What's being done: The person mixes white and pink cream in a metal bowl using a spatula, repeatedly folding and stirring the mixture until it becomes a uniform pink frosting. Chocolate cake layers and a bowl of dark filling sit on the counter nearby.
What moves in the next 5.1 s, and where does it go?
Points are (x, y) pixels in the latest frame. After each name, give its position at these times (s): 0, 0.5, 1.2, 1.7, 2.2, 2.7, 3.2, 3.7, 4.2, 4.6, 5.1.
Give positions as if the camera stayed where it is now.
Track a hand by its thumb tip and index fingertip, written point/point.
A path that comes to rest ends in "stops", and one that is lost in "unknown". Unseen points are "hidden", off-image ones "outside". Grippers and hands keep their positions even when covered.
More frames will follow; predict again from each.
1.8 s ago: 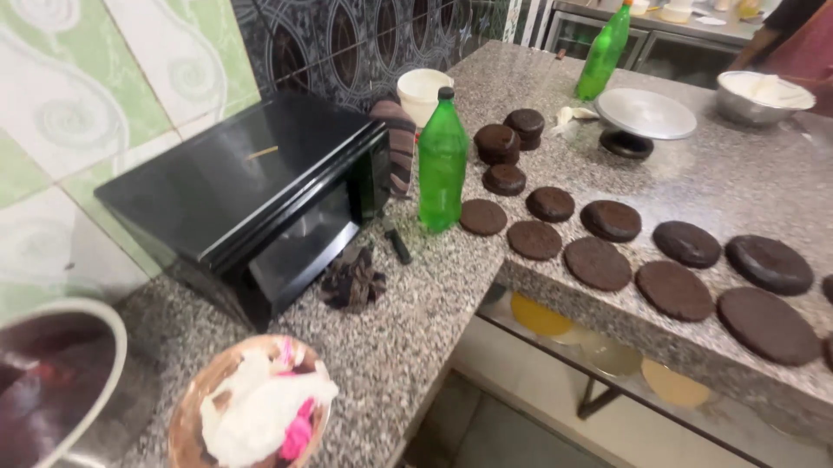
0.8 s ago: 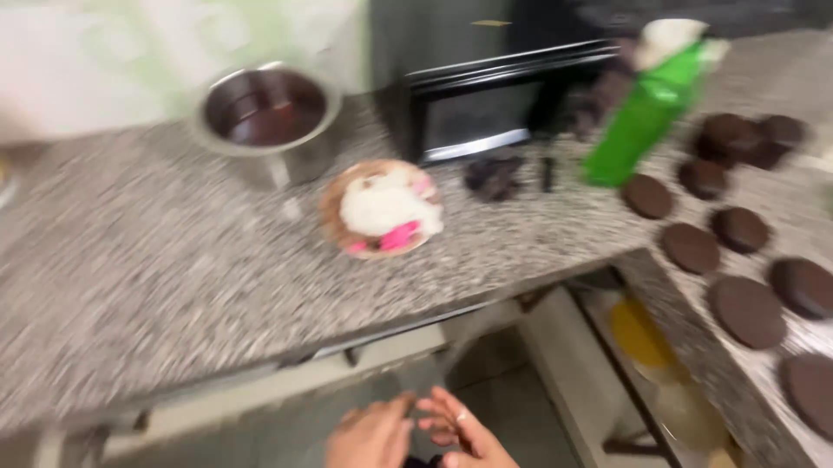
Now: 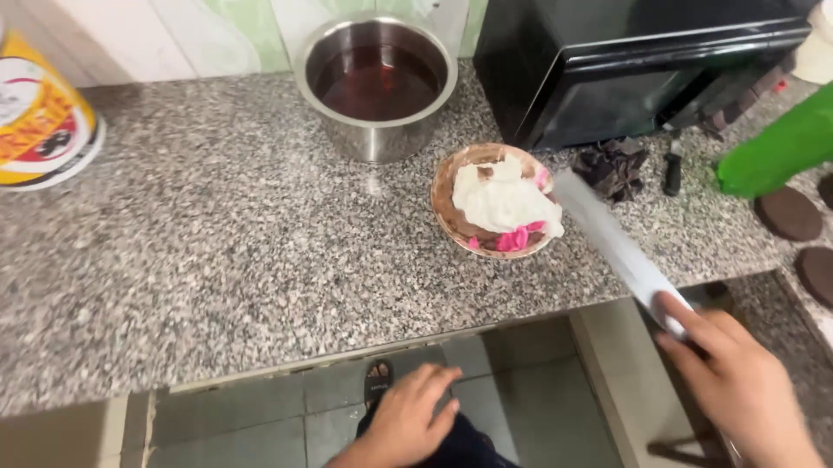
metal bowl of cream: (495, 202) (495, 202) (503, 232) (510, 237) (511, 230) (518, 227) (503, 221) (503, 220) (491, 223) (492, 227) (502, 220)
long metal spatula with black handle: (638, 270) (598, 251) (620, 247) (564, 302) (576, 242) (561, 307) (566, 261) (564, 272) (554, 271) (569, 249) (545, 280)
left hand: (456, 412)/(457, 378) (416, 319)/(418, 298) (474, 275)/(461, 227) (480, 276)/(463, 220) (480, 276)/(461, 219) (497, 278)/(478, 229) (487, 270)/(459, 209) (469, 277)/(439, 208) (467, 278)/(439, 205) (467, 278)/(443, 206) (471, 267)/(455, 203)
right hand: (652, 340)/(661, 293) (625, 277)/(598, 244) (620, 265)/(640, 274) (558, 297)/(558, 281) (607, 271)/(590, 238) (580, 310)/(569, 276) (552, 267)/(558, 257) (552, 268)/(559, 269) (544, 271)/(536, 247) (548, 261)/(540, 241) (553, 272)/(552, 271)

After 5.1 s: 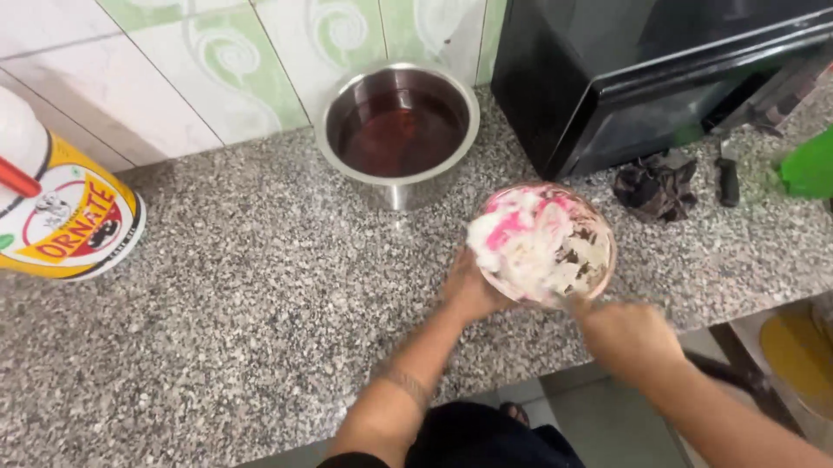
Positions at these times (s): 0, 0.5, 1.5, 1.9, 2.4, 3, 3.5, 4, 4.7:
metal bowl of cream: (545, 247) (540, 254) (526, 261) (525, 250) (511, 261) (514, 264) (523, 254) (515, 263) (517, 263)
long metal spatula with black handle: (609, 317) (643, 269) (647, 281) (612, 309) (626, 301) (608, 320) (602, 324) (627, 303) (634, 295)
left hand: (521, 311)/(491, 239) (518, 318)/(481, 236) (510, 328)/(463, 249) (505, 327)/(452, 251) (502, 347)/(461, 269) (509, 335)/(461, 260) (497, 334)/(443, 263) (498, 340)/(460, 269) (495, 338)/(448, 257)
right hand: (617, 309)/(614, 304) (624, 294)/(609, 276) (612, 299)/(594, 288) (581, 302)/(580, 294) (589, 317)/(583, 307) (577, 326)/(572, 301) (591, 317)/(572, 300) (588, 313)/(592, 313) (597, 309)/(594, 296)

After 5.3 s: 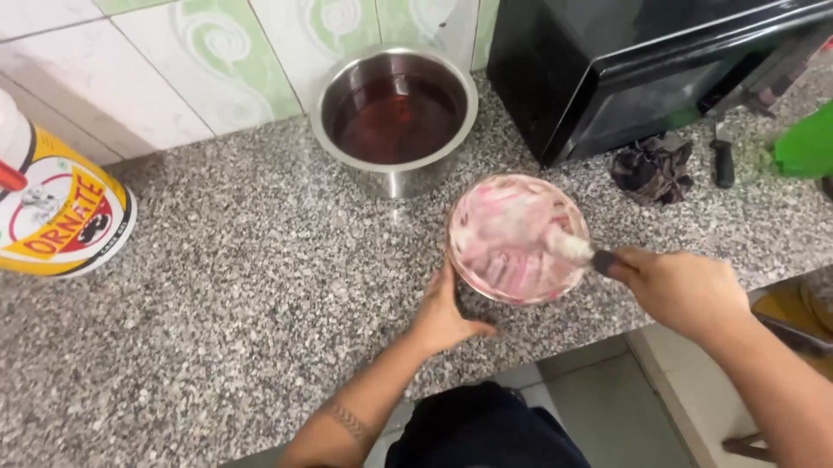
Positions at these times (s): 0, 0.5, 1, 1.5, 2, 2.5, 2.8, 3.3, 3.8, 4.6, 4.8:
metal bowl of cream: (518, 241) (531, 235) (522, 240) (518, 229) (525, 222) (517, 238) (519, 230) (536, 232) (522, 246) (519, 232) (526, 220)
long metal spatula with black handle: (630, 274) (585, 310) (625, 275) (611, 292) (594, 291) (630, 285) (628, 285) (598, 307) (642, 271) (586, 294) (592, 281)
left hand: (498, 314)/(457, 234) (509, 306)/(474, 233) (504, 315)/(461, 237) (506, 309)/(458, 227) (501, 298)/(449, 224) (504, 314)/(456, 234) (504, 311)/(464, 237) (508, 297)/(455, 221) (502, 320)/(459, 237) (500, 296)/(461, 231) (502, 304)/(450, 229)
right hand: (601, 281)/(589, 269) (583, 297)/(590, 293) (601, 279)/(597, 261) (585, 294)/(566, 270) (581, 283)/(576, 270) (584, 291)/(588, 282) (581, 285)/(595, 285) (599, 291)/(580, 275) (612, 287)/(593, 274) (567, 280)/(569, 269) (573, 271)/(571, 261)

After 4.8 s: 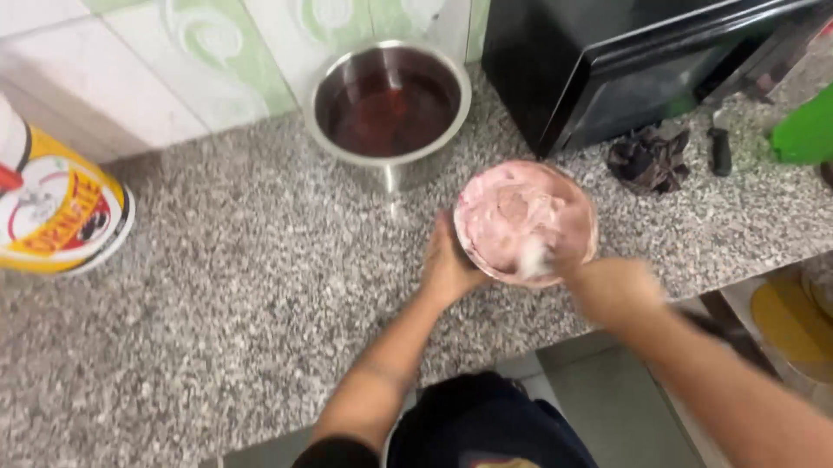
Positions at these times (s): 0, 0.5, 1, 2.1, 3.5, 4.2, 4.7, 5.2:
metal bowl of cream: (526, 224) (530, 222) (530, 239) (515, 243) (530, 247) (530, 247) (530, 247) (525, 252)
long metal spatula with black handle: (594, 285) (630, 259) (606, 297) (662, 303) (631, 261) (595, 228) (615, 231) (636, 261)
left hand: (504, 308)/(450, 234) (494, 281)/(477, 242) (475, 258)/(478, 263) (459, 280)/(465, 284) (381, 340)/(373, 321) (372, 331)/(360, 314) (374, 333)/(355, 318) (459, 284)/(464, 280)
right hand: (574, 274)/(571, 265) (608, 284)/(599, 270) (632, 324)/(618, 292) (690, 320)/(686, 296) (639, 278)/(644, 254) (625, 231)/(615, 209) (643, 229)/(628, 214) (669, 287)/(643, 258)

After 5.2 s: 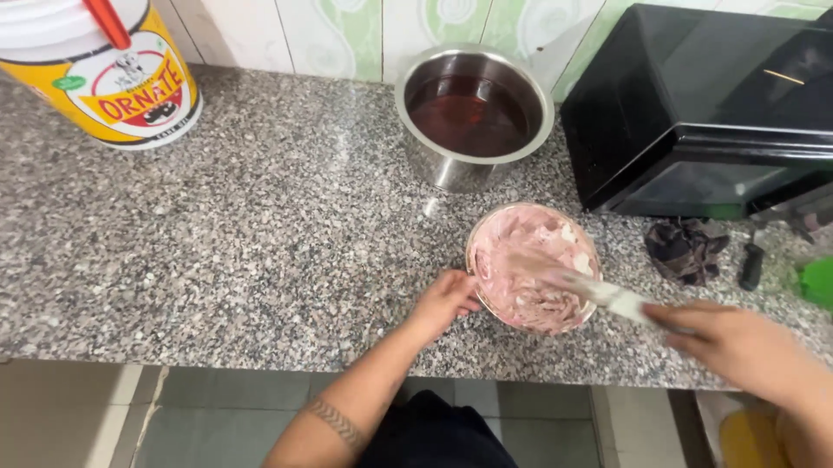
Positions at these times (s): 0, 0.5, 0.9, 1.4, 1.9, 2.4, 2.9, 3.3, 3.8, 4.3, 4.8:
metal bowl of cream: (534, 268) (522, 253) (499, 262) (504, 261) (503, 270) (494, 277) (504, 280) (508, 286) (484, 285) (492, 285) (494, 280)
long metal spatula with black handle: (634, 307) (656, 259) (557, 379) (617, 250) (646, 300) (581, 386) (586, 311) (581, 326) (618, 275) (543, 399) (656, 272)
left hand: (462, 275)/(466, 276) (501, 249)/(500, 243) (453, 286)/(450, 281) (439, 301)/(454, 303) (453, 266)/(450, 263) (446, 287)/(447, 281) (444, 322)/(455, 322) (448, 289)/(451, 290) (460, 276)/(456, 271) (453, 313)/(453, 313) (422, 297)/(442, 309)
right hand: (656, 338)/(641, 306) (732, 315)/(666, 258) (573, 389)/(569, 364) (633, 324)/(621, 302) (721, 330)/(667, 302) (598, 396)/(592, 375) (605, 353)/(595, 337) (634, 350)/(588, 318) (680, 323)/(618, 280) (549, 399)/(538, 389) (669, 338)/(661, 311)

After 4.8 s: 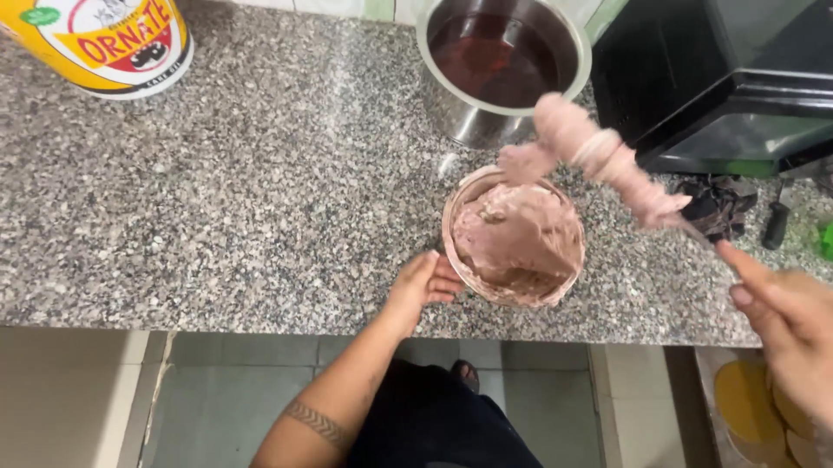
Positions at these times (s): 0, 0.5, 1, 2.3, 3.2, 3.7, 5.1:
metal bowl of cream: (514, 237) (509, 230) (516, 249) (532, 251) (492, 232) (478, 226) (479, 230)
long metal spatula with black handle: (689, 227) (659, 240) (586, 355) (658, 255) (591, 277) (545, 299) (492, 313)
left hand: (437, 255)/(457, 267) (459, 226)/(457, 225) (464, 263)/(456, 264) (489, 250)/(491, 242) (437, 270)/(443, 264) (439, 294)/(442, 286) (352, 352)/(346, 314)
right hand: (698, 294)/(690, 267) (750, 285)/(663, 245) (602, 364)/(595, 347) (738, 295)/(672, 251) (605, 306)/(595, 297) (575, 339)/(559, 304) (499, 355)/(493, 342)

